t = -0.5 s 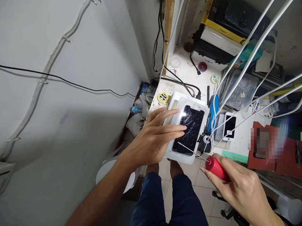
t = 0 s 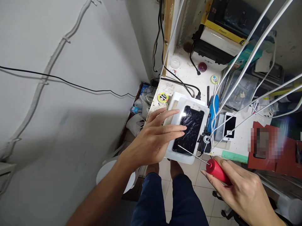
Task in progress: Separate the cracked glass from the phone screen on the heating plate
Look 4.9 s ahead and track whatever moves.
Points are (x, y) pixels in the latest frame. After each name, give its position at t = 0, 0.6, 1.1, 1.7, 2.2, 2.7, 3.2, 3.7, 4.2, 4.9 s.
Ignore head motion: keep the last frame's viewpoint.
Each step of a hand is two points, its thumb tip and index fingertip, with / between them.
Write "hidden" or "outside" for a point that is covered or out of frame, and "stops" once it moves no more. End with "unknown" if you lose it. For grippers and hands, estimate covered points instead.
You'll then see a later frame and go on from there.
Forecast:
red rotary glue remover tool: (218, 171) (218, 175) (216, 167) (213, 165) (214, 169) (215, 172) (214, 174) (217, 175) (216, 172) (216, 176)
left hand: (166, 134)/(188, 138) (167, 134)/(188, 137) (166, 133)/(190, 135) (165, 132)/(190, 129) (164, 132)/(189, 129) (164, 133)/(190, 134) (165, 134)/(186, 138) stops
right hand: (211, 173)/(212, 159) (211, 176)/(212, 163) (209, 169)/(211, 158) (205, 167)/(208, 154) (207, 171)/(209, 158) (208, 175)/(210, 162) (208, 176)/(211, 167) (210, 176)/(213, 166) (209, 175)/(211, 160) (209, 178)/(212, 170)

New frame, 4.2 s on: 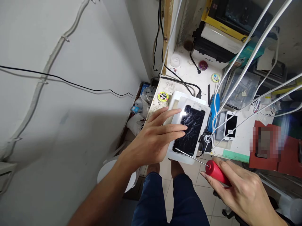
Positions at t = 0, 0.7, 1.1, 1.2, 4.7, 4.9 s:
red rotary glue remover tool: (217, 172) (217, 176) (218, 176) (218, 175) hidden (218, 201)
left hand: (166, 133)/(188, 139) (166, 134)/(188, 139) (166, 134)/(188, 139) (167, 135)/(189, 140) (161, 106)/(164, 106) (164, 107)/(165, 106)
right hand: (210, 175)/(212, 160) (209, 178)/(213, 170) stops

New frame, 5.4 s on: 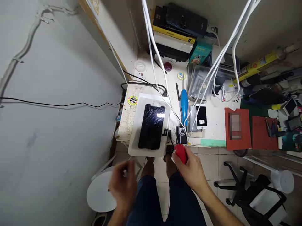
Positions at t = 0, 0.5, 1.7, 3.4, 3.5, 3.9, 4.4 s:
red rotary glue remover tool: (181, 154) (178, 129) (181, 123) (176, 120) stops
left hand: (132, 161)/(131, 162) (174, 148)/(173, 146) (176, 145)/(177, 138) unknown
right hand: (174, 153)/(176, 155) (174, 126)/(177, 130) (177, 122)/(181, 122) (162, 190)/(162, 180) (172, 213)/(173, 205) (182, 187)/(185, 176) (153, 115)/(166, 111)

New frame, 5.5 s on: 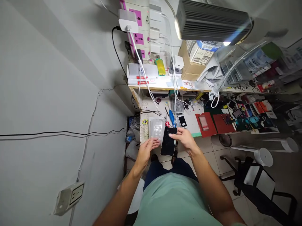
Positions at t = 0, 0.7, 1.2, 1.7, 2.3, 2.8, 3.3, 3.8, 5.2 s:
black phone screen assembly: (168, 141) (200, 146) (203, 143) (207, 143) (207, 148) (205, 149) (206, 153) (207, 151) (212, 123)
left hand: (152, 137)/(157, 140) (202, 135)/(195, 143) (204, 140)/(197, 149) (210, 157)/(200, 164) (207, 147)/(204, 145) (202, 139)/(200, 143) (198, 132)/(196, 139) (196, 128)/(194, 137) (162, 152)/(161, 151)
right hand: (168, 134)/(169, 133) (208, 158)/(206, 156) (210, 155)/(211, 161) (212, 155)/(211, 159) (207, 148)/(210, 148) (206, 149)/(206, 148) (207, 148)/(203, 145) (209, 144)/(204, 140) (215, 118)/(216, 117)

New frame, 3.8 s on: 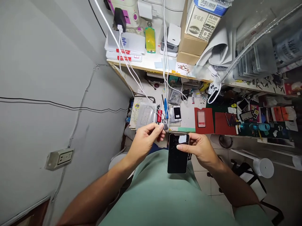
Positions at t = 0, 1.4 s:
black phone screen assembly: (178, 153) (211, 121)
left hand: (165, 125)/(164, 135) (146, 139)/(147, 138)
right hand: (177, 148)/(177, 141) (216, 117)/(217, 115)

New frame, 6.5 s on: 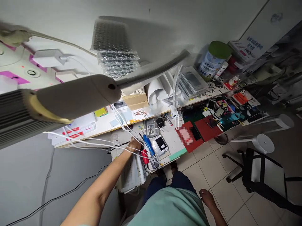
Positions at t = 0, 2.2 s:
gooseneck clamp desk lamp: (137, 78) (187, 51)
left hand: (146, 145)/(146, 141) (175, 112)/(174, 112)
right hand: (196, 191)/(198, 190) outside/(277, 21)

